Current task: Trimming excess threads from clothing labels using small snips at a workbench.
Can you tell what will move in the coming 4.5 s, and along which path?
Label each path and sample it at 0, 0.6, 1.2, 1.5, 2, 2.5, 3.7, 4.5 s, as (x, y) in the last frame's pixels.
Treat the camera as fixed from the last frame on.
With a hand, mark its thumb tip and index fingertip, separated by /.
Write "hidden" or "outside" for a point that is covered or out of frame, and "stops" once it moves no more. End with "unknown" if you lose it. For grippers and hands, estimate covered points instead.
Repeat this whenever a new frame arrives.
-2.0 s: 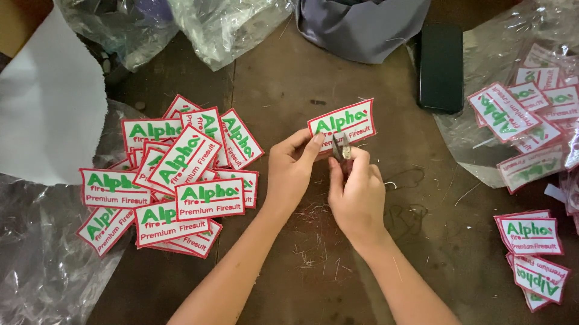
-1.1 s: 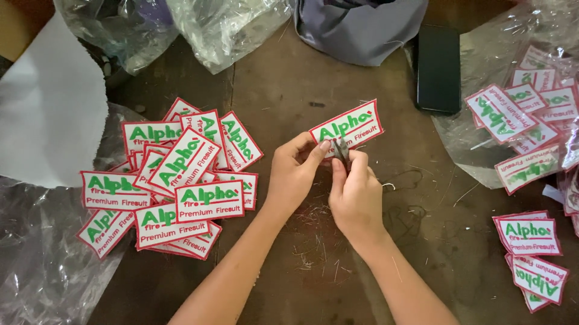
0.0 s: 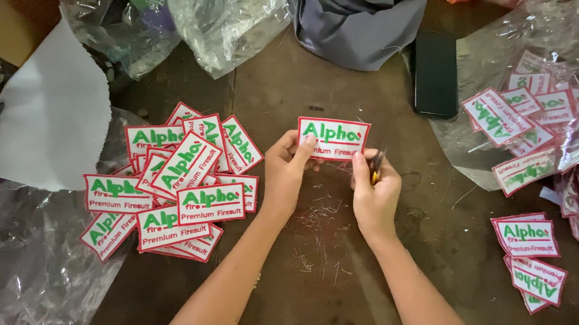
red-bordered white Alpha label: (333, 139) (301, 118) (302, 115) (310, 118) (317, 121) (305, 116) (304, 117) (316, 121)
small thread snips with yellow handle: (375, 167) (359, 169) (336, 158) (336, 157) (343, 155) (327, 163) (334, 162) (340, 158)
left hand: (313, 138)/(317, 138) (305, 134)/(301, 123) (307, 129)/(305, 120) (316, 136)/(312, 126) (315, 140)/(313, 132) (307, 136)/(304, 133) (309, 135)/(305, 131) (320, 140)/(316, 131)
right hand: (355, 156)/(348, 161) (344, 158)/(351, 150) (329, 165)/(338, 149) (330, 165)/(339, 149) (343, 164)/(346, 156) (327, 170)/(334, 168) (332, 168)/(336, 163) (332, 164)/(344, 157)

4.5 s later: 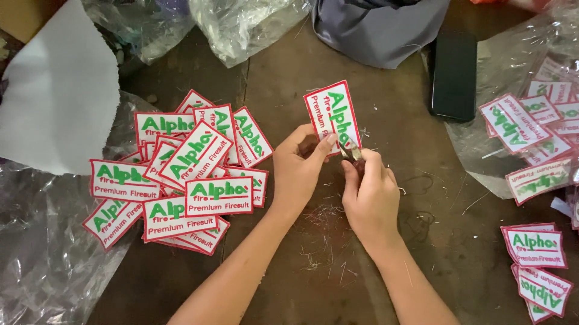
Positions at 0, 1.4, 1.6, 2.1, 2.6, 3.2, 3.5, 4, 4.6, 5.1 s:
red-bordered white Alpha label: (332, 118) (322, 117) (328, 121) (319, 128) stops
left hand: (334, 137)/(331, 128) (324, 140)/(319, 132) (337, 143)/(327, 128) (335, 142)/(322, 133) stops

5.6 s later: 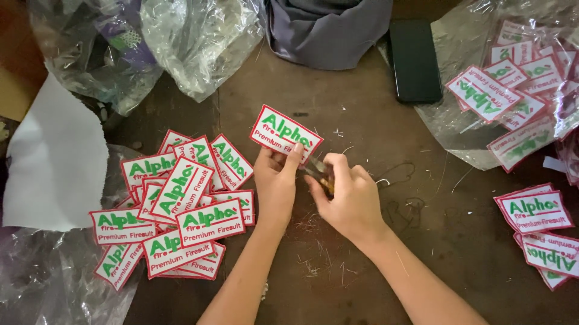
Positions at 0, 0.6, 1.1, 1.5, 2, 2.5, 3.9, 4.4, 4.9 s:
red-bordered white Alpha label: (287, 136) (287, 139) (290, 139) (290, 139) (290, 140) (297, 142) (324, 136) (339, 136) (317, 141)
small thread snips with yellow handle: (322, 175) (331, 167) (328, 157) (329, 157) (330, 158) (329, 157) (387, 146) (387, 148) (374, 150)
left hand: (300, 146)/(289, 138) (299, 148)/(288, 142) (305, 149)/(294, 143) (304, 149)/(294, 144) (304, 150)/(294, 145) (313, 152)/(302, 151) (311, 147)/(319, 140) (342, 170)/(330, 137) (327, 151)/(325, 147)
right hand: (306, 179)/(324, 166) (310, 171)/(332, 158) (322, 166)/(331, 159) (324, 165)/(332, 159) (323, 166)/(333, 161) (325, 163)/(331, 163) (353, 139)/(356, 139) (368, 132)/(364, 135) (349, 145)/(342, 139)

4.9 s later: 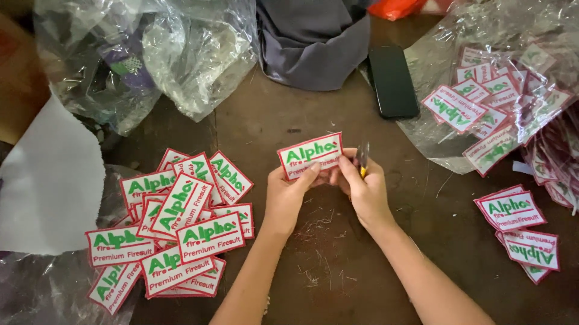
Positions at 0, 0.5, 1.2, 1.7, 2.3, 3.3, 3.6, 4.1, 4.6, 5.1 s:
red-bordered white Alpha label: (311, 155) (316, 161) (301, 151) (284, 145) (288, 152) (288, 149) (310, 158) (325, 142) (314, 148) (315, 144)
small thread snips with yellow handle: (364, 162) (364, 166) (382, 162) (322, 172) (328, 167) (347, 157) (343, 171) (358, 165) (359, 168) (347, 166)
left hand: (322, 163)/(319, 160) (323, 167)/(320, 166) (309, 160)/(305, 159) (288, 149)/(291, 145) (294, 155)/(292, 149) (293, 156)/(293, 150) (310, 166)/(309, 178) (276, 146)/(292, 145) (299, 157)/(305, 160) (298, 154)/(305, 157)
right hand: (341, 157)/(334, 153) (327, 163)/(347, 145) (365, 152)/(356, 147) (307, 183)/(320, 165) (319, 172)/(332, 161) (335, 162)/(341, 159) (318, 171)/(342, 181) (346, 153)/(339, 165) (343, 155)/(332, 156) (327, 164)/(340, 154)

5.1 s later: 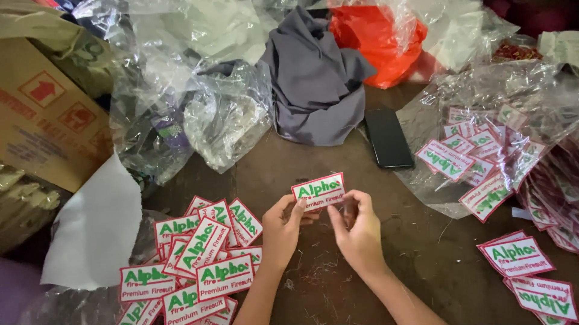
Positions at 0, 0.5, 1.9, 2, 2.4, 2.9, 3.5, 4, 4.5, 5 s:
red-bordered white Alpha label: (319, 192) (317, 190) (320, 193) (321, 192) (323, 193) (323, 194) (325, 197) (323, 197) (322, 200) (308, 218)
small thread snips with yellow handle: (349, 212) (323, 216) (322, 212) (322, 213) (330, 207) (329, 210) (330, 210) (326, 211) (334, 211) (328, 217)
left hand: (305, 201)/(311, 204) (296, 198)/(306, 203) (300, 198)/(305, 194) (302, 198)/(308, 194) (306, 203)/(309, 195) (309, 210)/(310, 201) (310, 215)/(313, 204) (309, 213)/(310, 200) (309, 211)/(312, 200) (305, 208)/(307, 210)
right hand: (331, 210)/(342, 201) (320, 226)/(327, 217) (320, 223)/(325, 219) (322, 221)/(326, 218) (325, 217)/(336, 213) (321, 218)/(333, 213) (322, 217)/(334, 212) (321, 219)/(329, 215) (329, 217)/(337, 213) (320, 223)/(331, 218)

